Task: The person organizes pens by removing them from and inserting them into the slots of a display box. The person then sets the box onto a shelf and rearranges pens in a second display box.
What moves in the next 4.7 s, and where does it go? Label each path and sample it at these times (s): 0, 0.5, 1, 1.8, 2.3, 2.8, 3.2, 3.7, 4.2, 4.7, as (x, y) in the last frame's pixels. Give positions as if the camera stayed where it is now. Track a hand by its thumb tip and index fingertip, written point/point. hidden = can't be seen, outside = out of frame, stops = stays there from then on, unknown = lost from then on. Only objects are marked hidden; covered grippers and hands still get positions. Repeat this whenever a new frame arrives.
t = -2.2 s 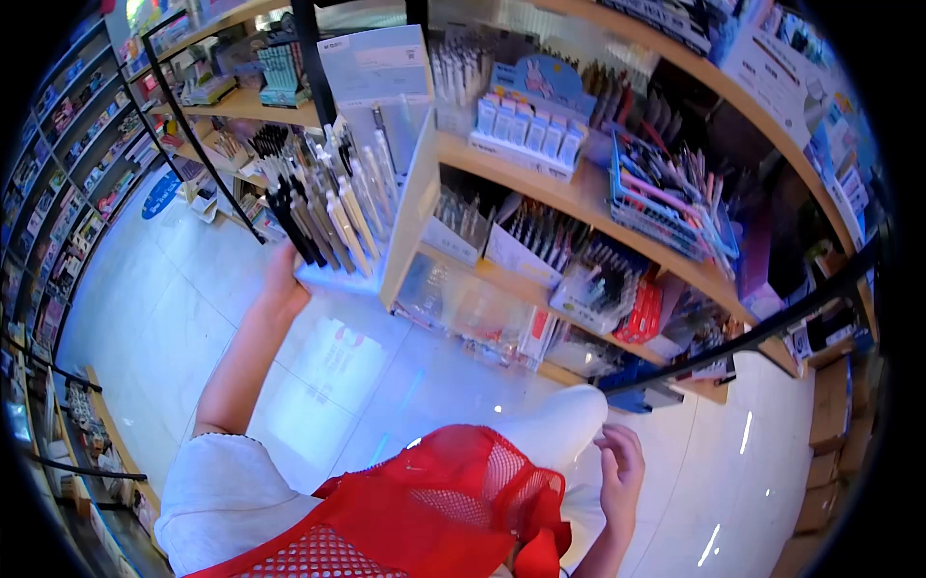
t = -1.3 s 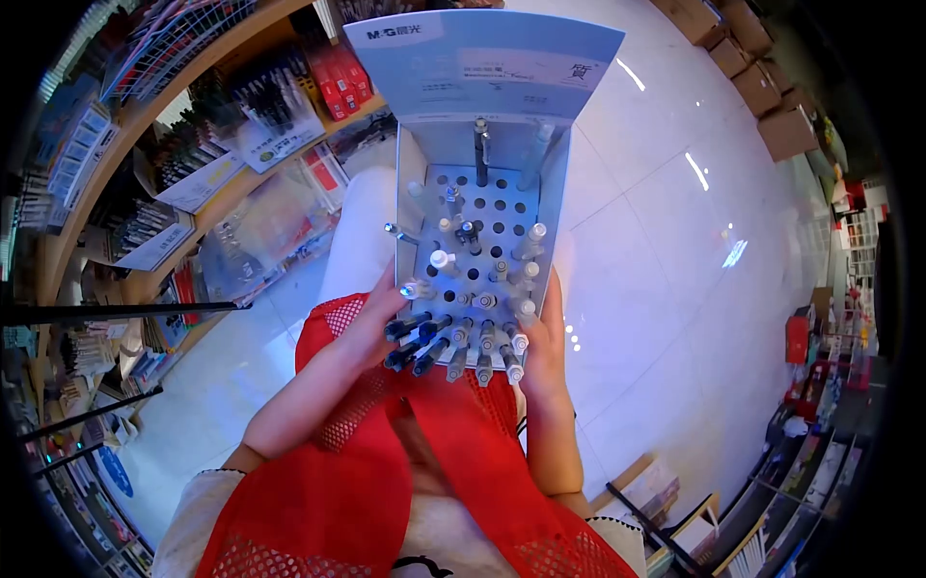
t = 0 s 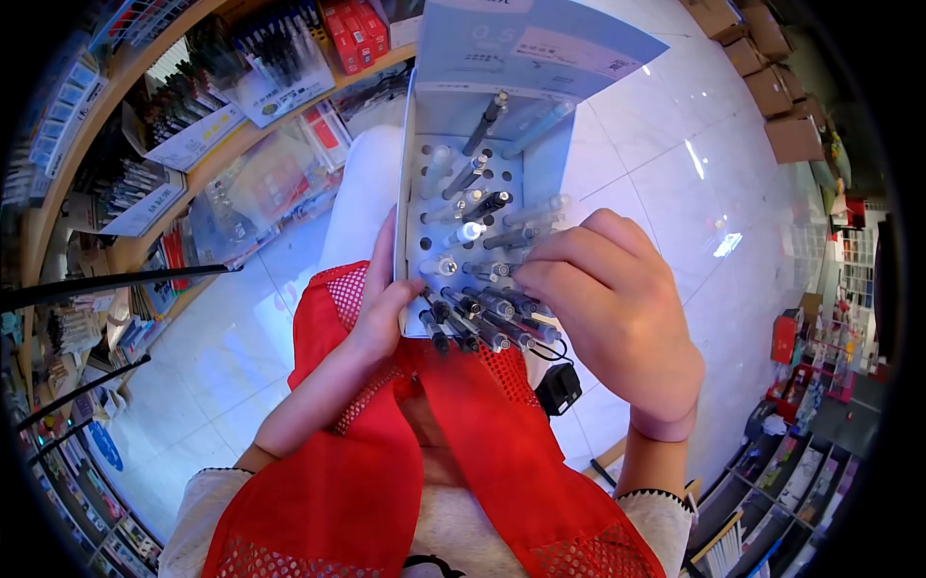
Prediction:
light blue M&G pen display box: (482, 195) (476, 185) (487, 174) (487, 170) (478, 172) (468, 169) (461, 170) (464, 178) (464, 178) (456, 176)
white pen with silver tip and clicker: (440, 267) (440, 267) (440, 263) (473, 245) (465, 243) (473, 239) (469, 247) stops
left hand: (415, 290)/(405, 213) (417, 281)/(401, 203) (429, 279)/(411, 203) (435, 264)/(404, 190) (425, 256)/(394, 182) (417, 254)/(382, 179) (403, 249)/(365, 174) (409, 251)/(375, 181) (410, 250)/(379, 182) (408, 247)/(370, 186)
right hand: (551, 297)/(539, 278) (531, 279)/(514, 250) (479, 302)/(457, 263) (500, 257)/(499, 230) (480, 251)/(492, 245) (470, 243)/(487, 232) (457, 257)/(483, 241) (469, 267)/(490, 244) (470, 274)/(484, 251) (453, 263)/(461, 242)

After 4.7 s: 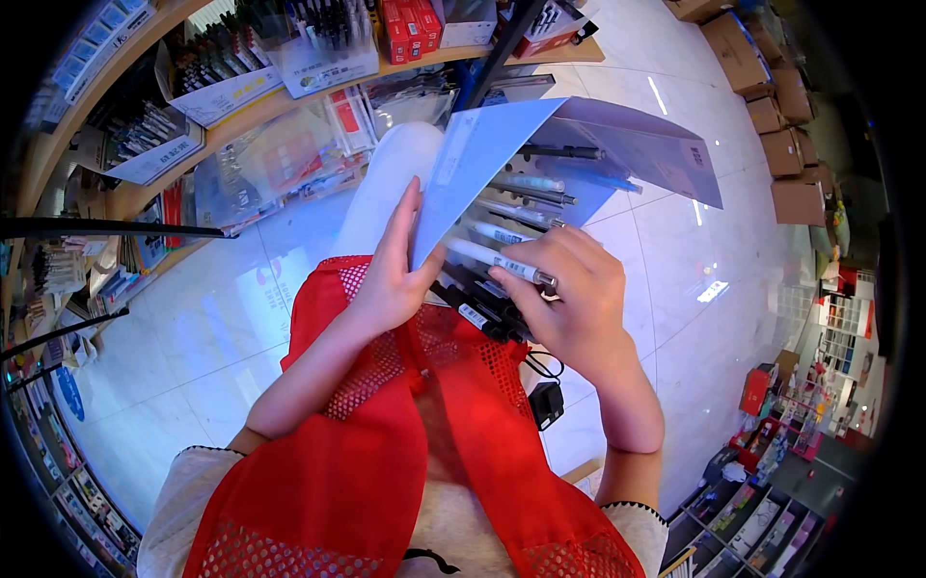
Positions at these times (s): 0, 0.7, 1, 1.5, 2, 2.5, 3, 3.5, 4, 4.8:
light blue M&G pen display box: (499, 191) (484, 168) (486, 171) (497, 197) (512, 203) (492, 184) (489, 189) (491, 191) (491, 177) (493, 171)
white pen with silver tip and clicker: (501, 263) (713, 288) (676, 220) (604, 230) (591, 227) (591, 209) (578, 196) (570, 202) (647, 220) (572, 207)
left hand: (439, 250)/(412, 183) (417, 237)/(397, 192) (414, 250)/(401, 197) (416, 283)/(404, 217) (428, 286)/(417, 221) (420, 276)/(412, 220) (414, 276)/(394, 209) (411, 278)/(398, 215) (417, 271)/(410, 205) (417, 263)/(416, 206)
right hand: (499, 276)/(515, 259) (785, 308)/(762, 269) (745, 237)/(721, 213) (614, 227)/(620, 227) (594, 223)/(598, 214) (594, 206)/(599, 204) (593, 186)/(585, 188) (578, 197)/(576, 200) (693, 212)/(645, 216) (558, 215)/(572, 200)

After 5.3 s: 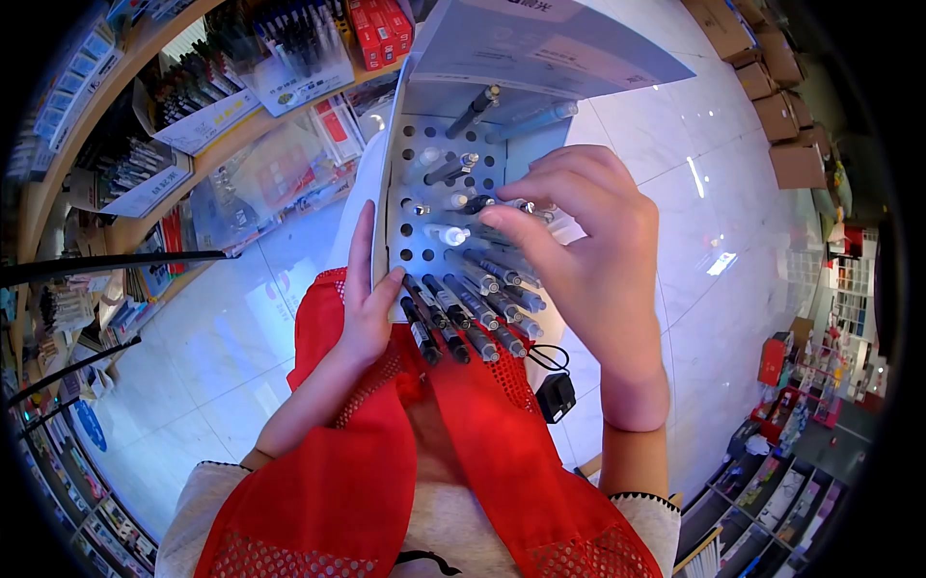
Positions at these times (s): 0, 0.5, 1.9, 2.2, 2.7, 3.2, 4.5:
light blue M&G pen display box: (463, 171) (460, 171) (400, 184) (411, 186) (420, 200) (424, 203) (468, 181)
white pen with silver tip and clicker: (530, 211) (519, 212) (599, 172) (537, 137) (425, 169) (465, 171) (531, 146)
left hand: (396, 274)/(384, 216) (391, 275)/(378, 207) (354, 258)/(373, 246) (367, 260)/(362, 233) (371, 268)/(359, 234) (367, 275)/(353, 229) (397, 262)/(386, 224)
right hand: (497, 218)/(519, 202) (500, 225)/(514, 207) (691, 180)/(669, 157) (631, 148)/(604, 122) (450, 165)/(442, 161) (487, 172)/(488, 163) (550, 128)/(567, 114)

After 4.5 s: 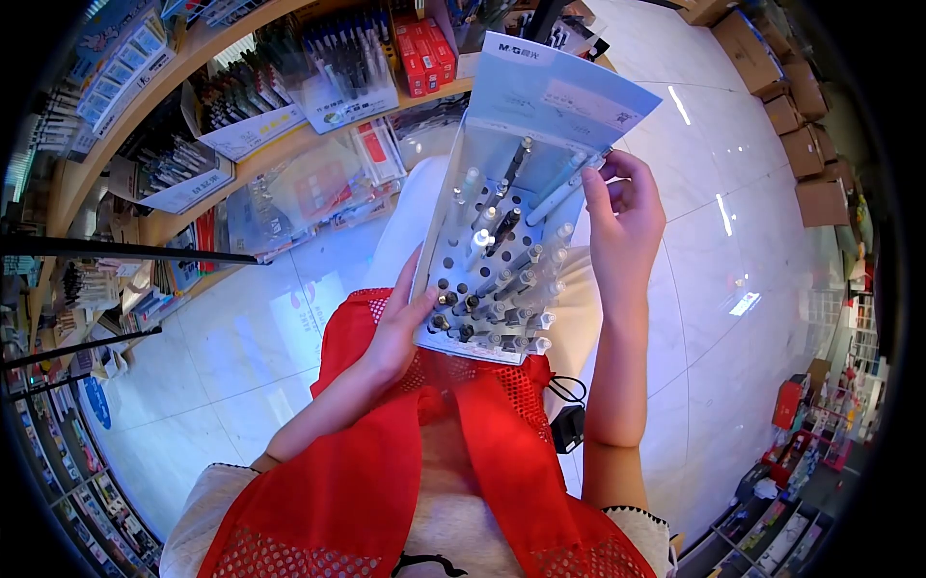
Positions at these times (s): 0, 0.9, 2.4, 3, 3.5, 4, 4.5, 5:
light blue M&G pen display box: (503, 217) (497, 226) (476, 230) (470, 225) (465, 225) (453, 211) (355, 237) (52, 404)
white pen with silver tip and clicker: (564, 189) (555, 189) (496, 321) (470, 315) (444, 300) (419, 293) hidden hidden
left hand: (432, 289)/(424, 251) (424, 299)/(413, 249) (424, 304)/(401, 241) (421, 298)/(398, 237) (424, 298)/(395, 235) (412, 291)/(380, 232) (303, 327)/(302, 275) (86, 449)/(83, 420)
right hand: (583, 174)/(600, 161) (602, 198)/(631, 172) (564, 330)/(576, 325) (530, 328)/(530, 321) (494, 310)/(491, 298) (449, 312)/(464, 305) (530, 259)/(526, 213) (456, 237)/(441, 209)

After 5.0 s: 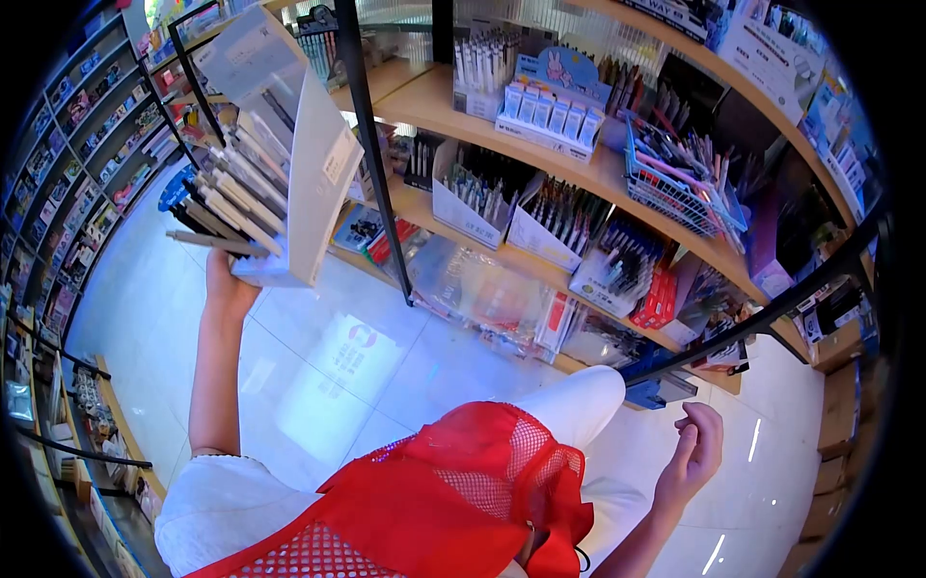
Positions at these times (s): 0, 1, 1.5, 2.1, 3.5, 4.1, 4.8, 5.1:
light blue M&G pen display box: (275, 173) (411, 68) (422, 77) (422, 77) (422, 77) hidden hidden hidden
white pen display box with red lettering: (475, 199) (475, 199) (475, 199) (458, 201) (659, 376) (679, 438) (656, 451) (655, 449)
left hand: (227, 226)/(251, 214) (367, 72)/(379, 78) (422, 126)/(408, 135) (470, 222)/(462, 237) (582, 423)/(592, 388) (646, 450)/(645, 433) (633, 464)/(636, 460) (631, 464)/(634, 459)
right hand: (691, 422)/(687, 409) (687, 444)/(682, 436) (670, 445)/(666, 437) (644, 501)/(638, 494) (663, 459)/(665, 416) (675, 473)/(672, 453) (658, 493)/(673, 482) (671, 490)/(693, 485)

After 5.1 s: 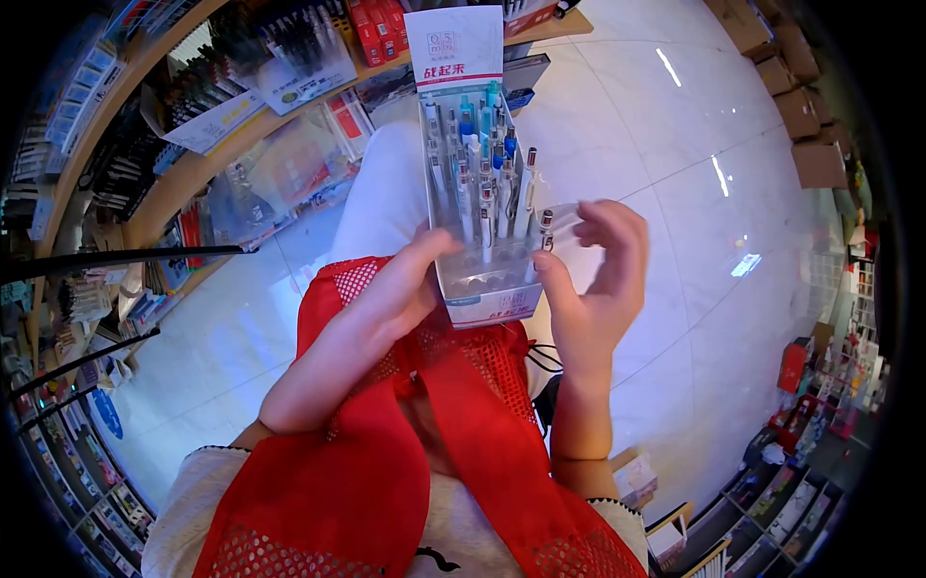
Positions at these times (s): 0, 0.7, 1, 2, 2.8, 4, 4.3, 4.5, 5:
white pen display box with red lettering: (477, 188) (473, 197) (484, 209) (473, 198) (493, 197) (528, 226) (509, 224) (515, 234) (505, 224)
white pen with clear top: (486, 227) (529, 256) (596, 318) (519, 291) (488, 380) stops
white pen with silver top: (525, 191) (525, 191) (525, 191) (525, 191) (599, 218) (595, 165) (577, 179) (562, 183) (544, 161)
left hand: (459, 239)/(475, 216) (462, 256)/(433, 200) (456, 266)/(422, 204) (445, 258)/(451, 209) (458, 264)/(438, 203) (462, 301)/(464, 210) (442, 306)/(461, 220) (448, 309)/(455, 202) (444, 302)/(446, 199)
right hand: (538, 248)/(576, 212) (510, 277)/(537, 259) (596, 331)/(663, 292) (511, 292)/(535, 263) (591, 231)/(617, 203) (613, 174)/(648, 155) (609, 198)/(633, 188) (595, 215)/(616, 193) (580, 188)/(589, 174)

